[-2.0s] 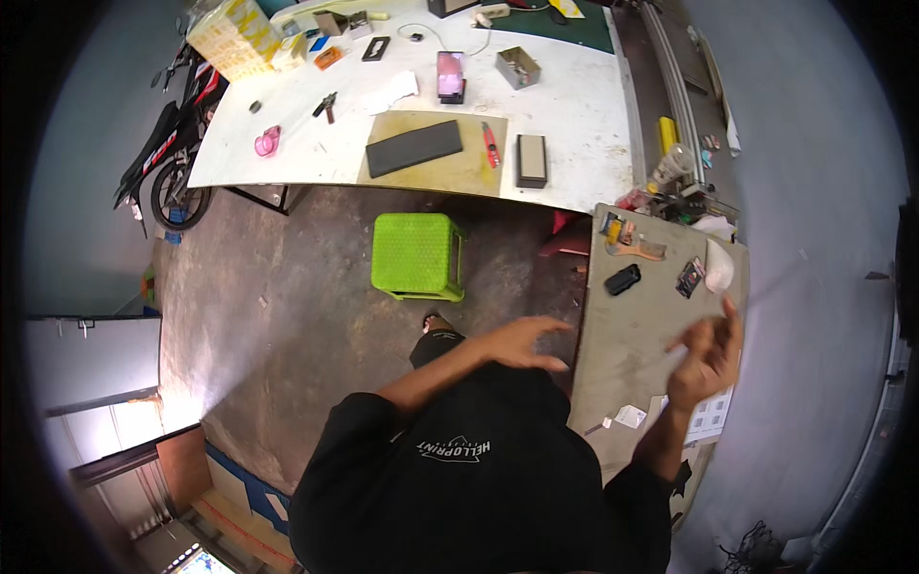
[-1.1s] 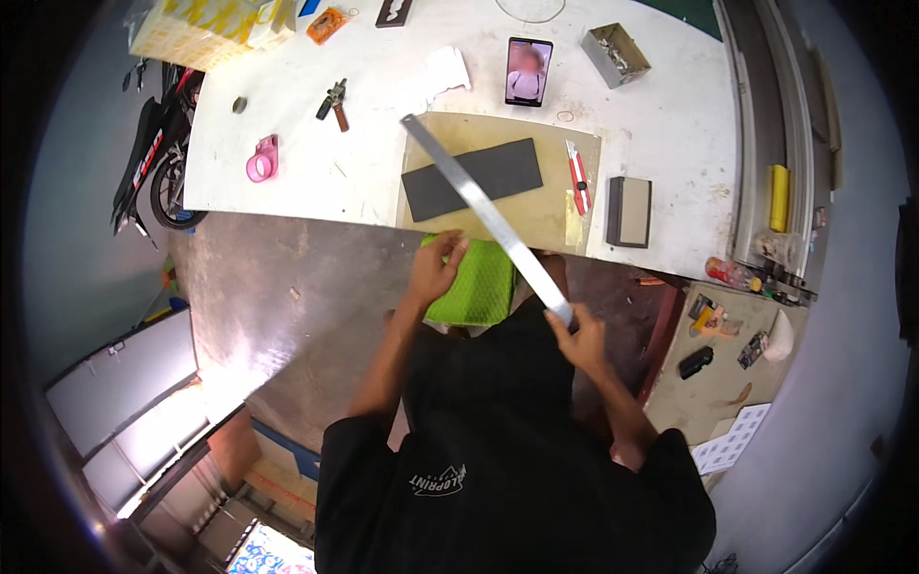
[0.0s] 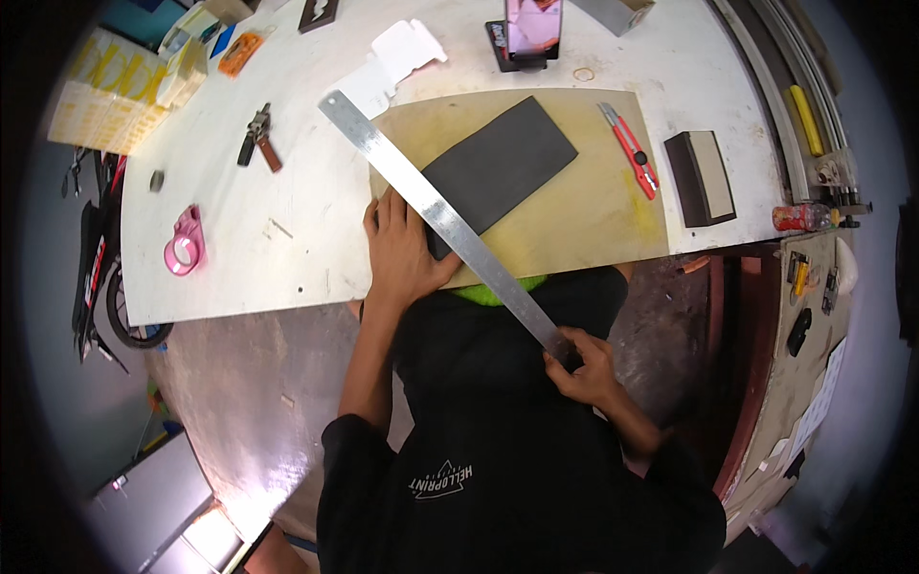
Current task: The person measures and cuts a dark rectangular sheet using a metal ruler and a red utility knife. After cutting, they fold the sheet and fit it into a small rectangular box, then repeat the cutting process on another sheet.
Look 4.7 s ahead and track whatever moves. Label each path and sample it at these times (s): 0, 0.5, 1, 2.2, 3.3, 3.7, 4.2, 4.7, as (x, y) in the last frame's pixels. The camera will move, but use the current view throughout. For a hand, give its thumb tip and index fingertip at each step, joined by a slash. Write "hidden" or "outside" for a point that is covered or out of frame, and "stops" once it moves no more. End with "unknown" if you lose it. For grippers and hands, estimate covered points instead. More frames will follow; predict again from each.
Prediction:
long metal ruler: (452, 227) (480, 232) (479, 237) (490, 235) (478, 236) (476, 235) (486, 236) (490, 236)
dark rectangular foam sheet: (485, 172) (479, 190) stops
left hand: (459, 244)/(423, 183) (454, 228)/(439, 185) (466, 229)/(444, 186) (475, 225)/(453, 184) (469, 235)/(444, 198) (469, 233)/(442, 195) (480, 237)/(448, 189) (485, 235)/(456, 188)
right hand: (546, 358)/(555, 326) (555, 349)/(564, 312) (554, 354)/(564, 319) (548, 348)/(566, 307) (539, 342)/(554, 313) (538, 344)/(553, 313) (543, 343)/(560, 310) (545, 339)/(562, 309)

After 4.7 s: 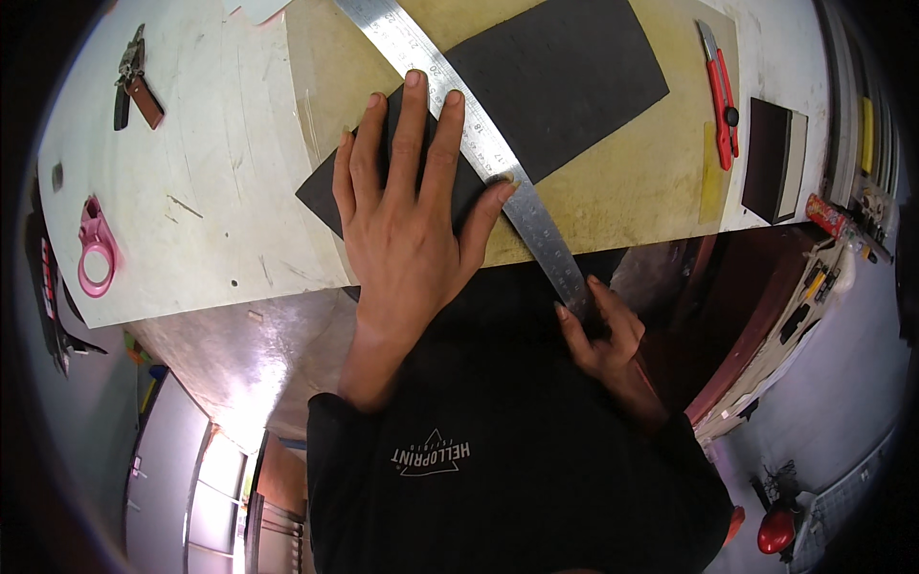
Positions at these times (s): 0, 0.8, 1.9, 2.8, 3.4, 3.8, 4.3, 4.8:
red utility knife: (721, 95) (721, 95) (721, 95) (721, 95) (721, 95) (721, 95) (713, 74) (650, 115)
right hand: (561, 306)/(588, 275) (560, 307)/(585, 273) (544, 291)/(564, 253) (547, 292)/(563, 256) (548, 291)/(566, 253) (546, 295)/(566, 254) (711, 96)/(733, 84) (611, 147)/(631, 118)

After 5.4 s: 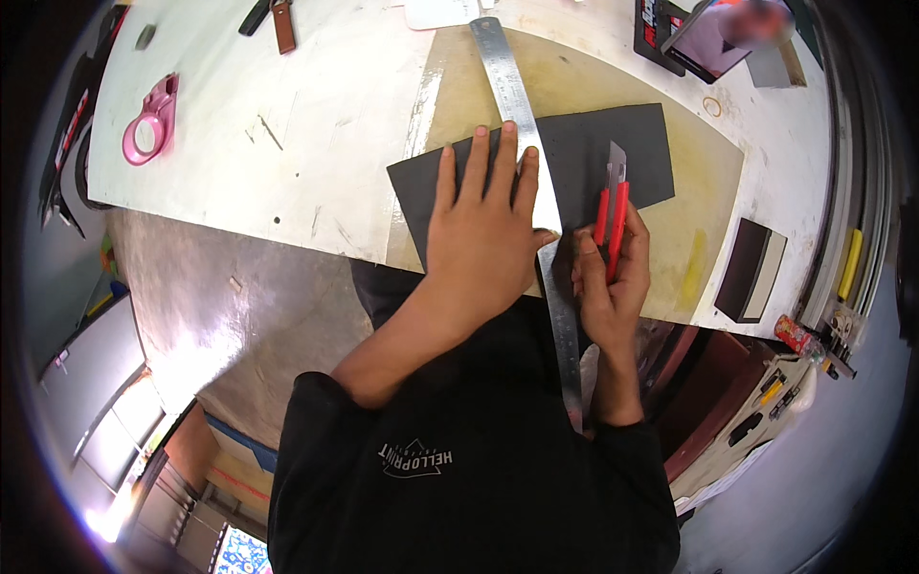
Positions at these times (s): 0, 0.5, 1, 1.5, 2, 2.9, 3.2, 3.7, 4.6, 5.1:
long metal ruler: (546, 212) (537, 193) (537, 188) (538, 207) (543, 229) (534, 233) (533, 231) (534, 232) (532, 204) (536, 213)
red utility knife: (613, 212) (564, 152) (559, 146) (568, 181) (596, 292) (635, 284) (651, 293) (644, 284) (581, 167) (618, 193)
left hand: (546, 231)/(531, 150) (521, 236)/(532, 154) (531, 230)/(535, 153) (523, 239)/(530, 156) (540, 240)/(528, 151) (526, 238)/(519, 149) (526, 237)/(520, 148) (526, 236)/(520, 149) (533, 236)/(524, 153) (536, 240)/(524, 153)
right hand: (582, 241)/(609, 200) (550, 224)/(566, 157) (559, 216)/(562, 155) (560, 267)/(566, 192) (583, 351)/(608, 299) (624, 319)/(616, 301) (646, 329)/(635, 300) (629, 316)/(632, 299) (557, 231)/(572, 183) (582, 243)/(592, 226)

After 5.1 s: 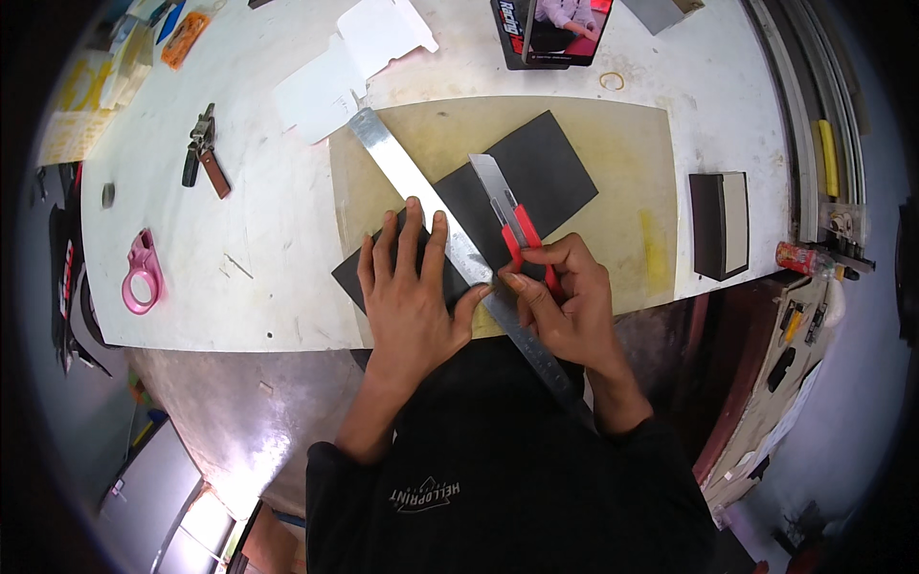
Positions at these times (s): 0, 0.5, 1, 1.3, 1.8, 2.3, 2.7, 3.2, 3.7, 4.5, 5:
long metal ruler: (470, 264) (464, 254) (458, 250) (456, 251) (466, 263) (477, 270) (480, 275) (467, 261) (451, 250) (481, 275) (481, 279)
red utility knife: (518, 227) (467, 220) (453, 211) (451, 210) (468, 232) (505, 286) (528, 319) (463, 216) (448, 206) (536, 328) (581, 168)
right hand: (513, 278)/(518, 259) (484, 275)/(480, 226) (478, 272)/(458, 217) (486, 279)/(461, 216) (497, 308)/(483, 238) (536, 361)/(519, 292) (550, 381)/(544, 325) (486, 278)/(476, 227) (468, 273)/(462, 212) (557, 383)/(556, 324) (552, 201)/(585, 191)

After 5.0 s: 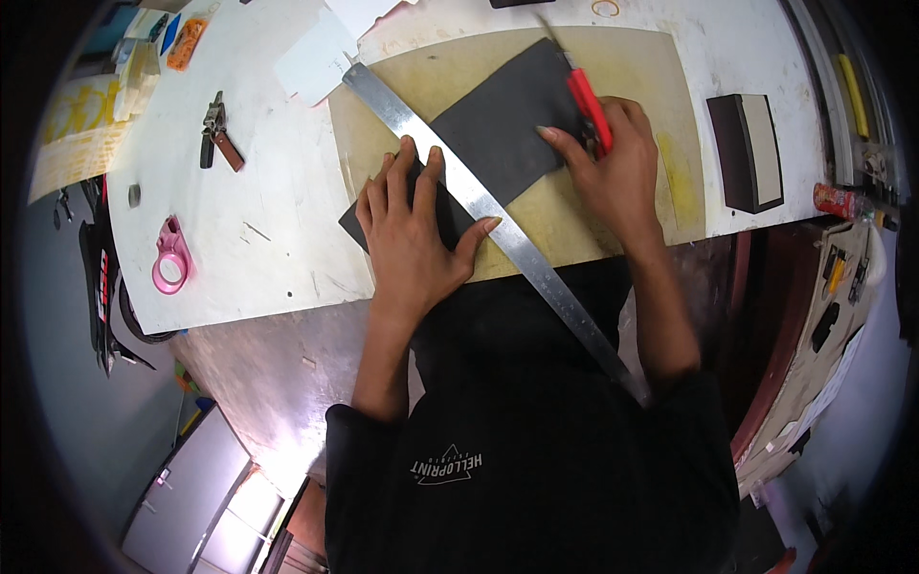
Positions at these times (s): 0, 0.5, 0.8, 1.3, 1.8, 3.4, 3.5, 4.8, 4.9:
long metal ruler: (491, 218) (498, 223) (496, 228) (559, 167) (570, 151) (587, 158) (584, 158) (557, 166) (554, 168)
red utility knife: (583, 95) (781, 74) (586, 275) (664, 294) (667, 282) (668, 278) (666, 277) (646, 250) (646, 257)
dark rectangular foam sheet: (424, 208) (424, 208) (424, 208) (424, 204) (411, 231) (440, 192) stops
dark rectangular foam piece: (510, 122) (674, 66) stops
left hand: (488, 222)/(433, 153) (485, 221)/(434, 151) (485, 223)/(432, 153) (454, 255)/(383, 152) (436, 285)/(337, 173) (464, 263)/(412, 240) (468, 269)/(416, 244) (472, 217)/(415, 156) (467, 215)/(415, 157)
right hand: (556, 130)/(593, 119) (731, 77)/(754, 101) (559, 288)/(592, 261) (621, 312)/(641, 299) (622, 303)/(643, 293) (614, 300)/(639, 300) (614, 300)/(639, 300) (599, 277)/(613, 270) (597, 283)/(611, 279)

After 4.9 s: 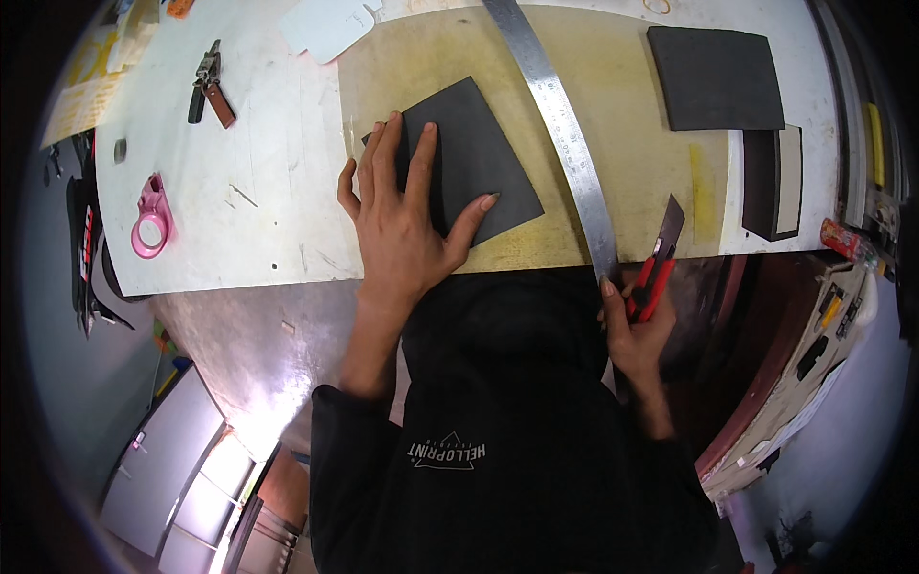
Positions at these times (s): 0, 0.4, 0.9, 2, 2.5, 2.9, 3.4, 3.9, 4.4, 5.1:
long metal ruler: (576, 158) (495, 176) (496, 187) (496, 186) (499, 183) (507, 180) (515, 182) (513, 182) (510, 185) (505, 188)
red utility knife: (658, 265) (607, 303) (596, 308) (596, 305) (602, 300) (617, 296) (623, 296) (619, 296) (612, 299) (606, 299)
left hand: (480, 197)/(432, 127) (442, 183)/(414, 131) (474, 173)/(456, 117) (473, 170)/(454, 114) (480, 173)/(457, 119) (483, 172)/(461, 116) (490, 173)/(469, 116) (490, 172)/(471, 115) (487, 171)/(467, 117) (483, 169)/(465, 115)
right hand: (604, 284)/(619, 282) (565, 316)/(582, 306) (560, 318)/(576, 308) (558, 317)/(575, 305) (561, 315)/(579, 303) (569, 314)/(589, 312) (574, 313)/(590, 311) (572, 312)/(588, 315) (568, 313)/(584, 314) (561, 315)/(580, 310)

